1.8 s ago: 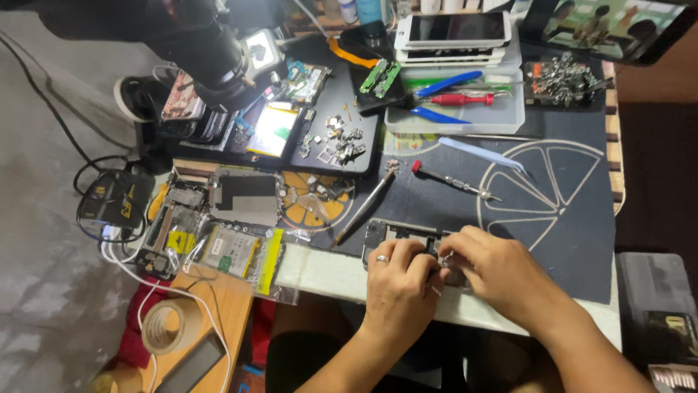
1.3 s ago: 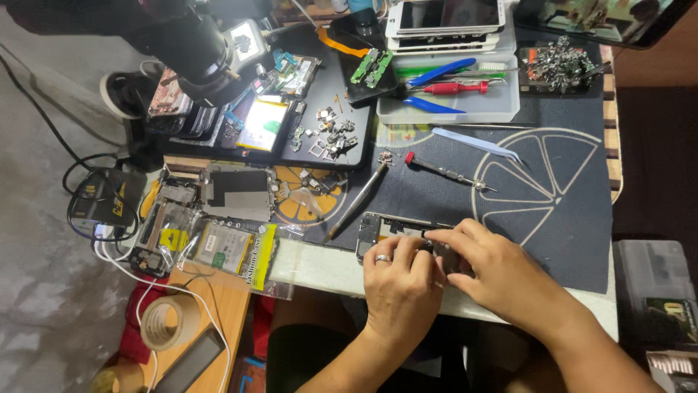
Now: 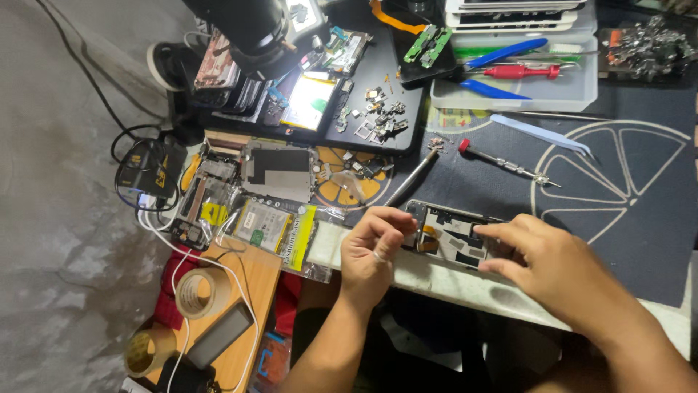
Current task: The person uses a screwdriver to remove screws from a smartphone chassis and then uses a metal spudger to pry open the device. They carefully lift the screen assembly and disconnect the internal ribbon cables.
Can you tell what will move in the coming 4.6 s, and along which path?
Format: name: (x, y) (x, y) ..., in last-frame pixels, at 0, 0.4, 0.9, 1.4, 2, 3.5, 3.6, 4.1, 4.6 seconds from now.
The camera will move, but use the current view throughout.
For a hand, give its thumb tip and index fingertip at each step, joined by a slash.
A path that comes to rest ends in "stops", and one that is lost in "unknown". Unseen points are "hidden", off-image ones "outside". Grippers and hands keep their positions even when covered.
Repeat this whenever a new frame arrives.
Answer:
opened smartphone chassis: (455, 237) (454, 236) (464, 234) (475, 237) (494, 238) (475, 234) stops
precision screwdriver with red cap: (507, 165) (507, 165) (507, 165) (507, 165) (516, 163) (402, 194) (408, 196) (416, 199) (424, 197)
left hand: (395, 234)/(398, 235) (389, 224)/(393, 224) (372, 230)/(374, 229) (457, 175)/(455, 165) (487, 161)/(512, 150) (403, 196)/(389, 185) (407, 196)/(394, 185) (421, 199)/(410, 186) (423, 197)/(415, 186)
right hand: (481, 269)/(478, 228) (458, 255)/(459, 216) (445, 248)/(437, 239) (456, 254)/(456, 242) (449, 274)/(471, 251) (471, 258)/(442, 227) (460, 257)/(441, 228) (459, 264)/(439, 239) (450, 257)/(438, 231)

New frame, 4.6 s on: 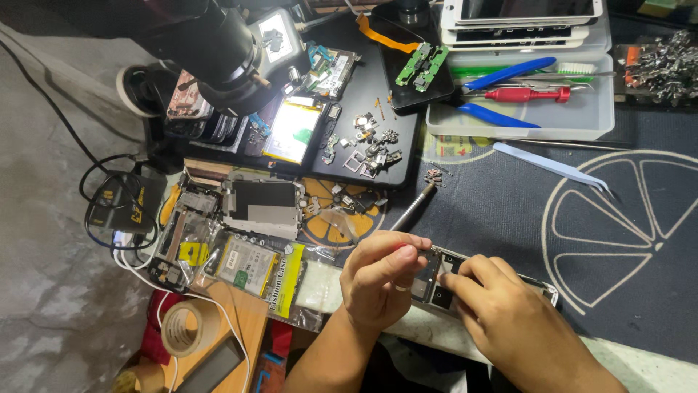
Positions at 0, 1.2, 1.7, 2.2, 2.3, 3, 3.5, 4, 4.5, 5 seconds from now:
precision screwdriver with red cap: (421, 252) (442, 247) (446, 246) (444, 243) (444, 243) (442, 242) (439, 246) (452, 243) (449, 248) (441, 246)
left hand: (420, 257)/(409, 249) (439, 252)/(439, 240) (434, 254)/(444, 240) (429, 251)/(440, 237) (428, 248)/(438, 236) (436, 243)/(440, 236) (439, 242)/(438, 235) (434, 248)/(441, 231) (443, 245)/(443, 234) (435, 249)/(432, 238)
right hand: (452, 307)/(438, 276) (449, 295)/(442, 279) (434, 279)/(446, 265) (429, 277)/(447, 259) (429, 277)/(448, 262) (430, 275)/(446, 254) (434, 275)/(440, 248) (430, 271)/(446, 251) (432, 276)/(450, 254) (430, 275)/(443, 249)

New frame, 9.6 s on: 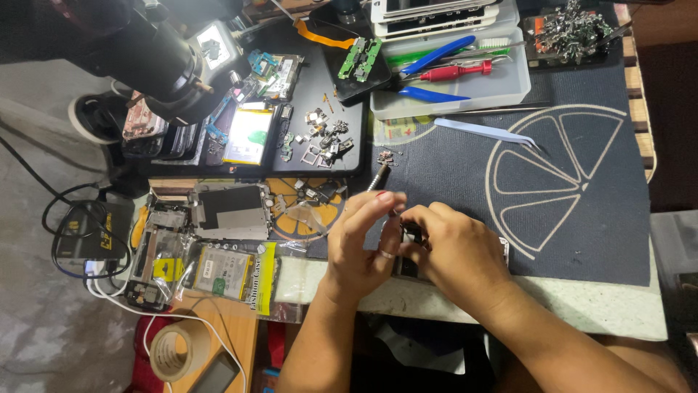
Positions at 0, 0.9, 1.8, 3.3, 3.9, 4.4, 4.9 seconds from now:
opened smartphone chassis: (441, 252) (440, 252) (439, 252) (424, 260) (426, 253) (429, 255) (429, 257)
precision screwdriver with red cap: (393, 212) (390, 215) (379, 214) (373, 213) (363, 213) (366, 217) (371, 221)
left hand: (396, 219)/(385, 198) (399, 219)/(381, 197) (393, 218)/(359, 200) (378, 213)/(343, 182) (370, 210)/(339, 195) (374, 214)/(353, 202) (381, 215)/(360, 204)

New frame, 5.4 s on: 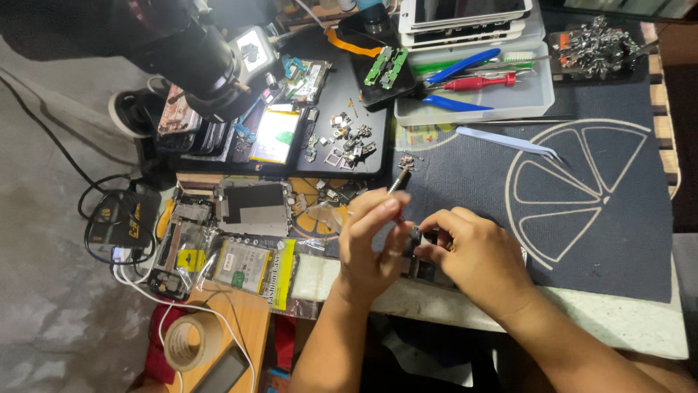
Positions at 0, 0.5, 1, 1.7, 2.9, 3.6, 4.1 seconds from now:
precision screwdriver with red cap: (401, 218) (393, 225) (403, 223) (402, 219) (383, 214) (394, 219) (393, 220)
left hand: (408, 220)/(392, 205) (411, 220)/(392, 208) (404, 224)/(393, 209) (402, 221)/(393, 197) (389, 216)/(348, 192) (401, 218)/(364, 191) (402, 221)/(361, 194)

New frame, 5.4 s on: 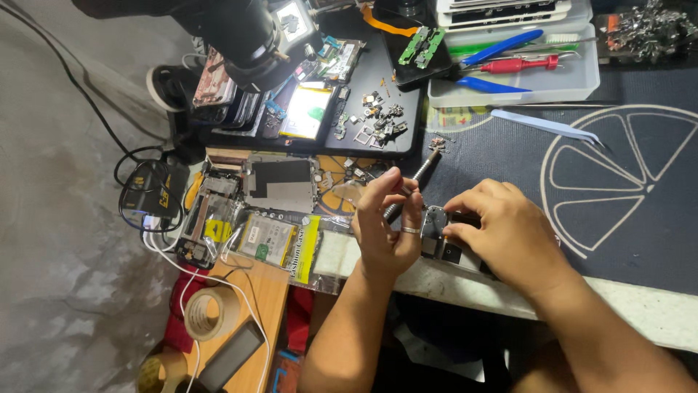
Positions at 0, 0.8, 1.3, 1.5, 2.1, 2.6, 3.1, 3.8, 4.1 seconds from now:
opened smartphone chassis: (474, 245) (474, 244) (473, 243) (484, 242) (488, 247) (488, 238) stops
precision screwdriver with red cap: (408, 193) (417, 199) (430, 203) (428, 204) (418, 216) (433, 200) stops
left hand: (415, 194)/(391, 172) (425, 200)/(409, 175) (429, 204)/(428, 181) (428, 204)/(428, 183) (437, 196)/(441, 181) (444, 203)/(427, 181) (446, 207)/(426, 186) (428, 200)/(418, 179) (432, 203)/(420, 181)

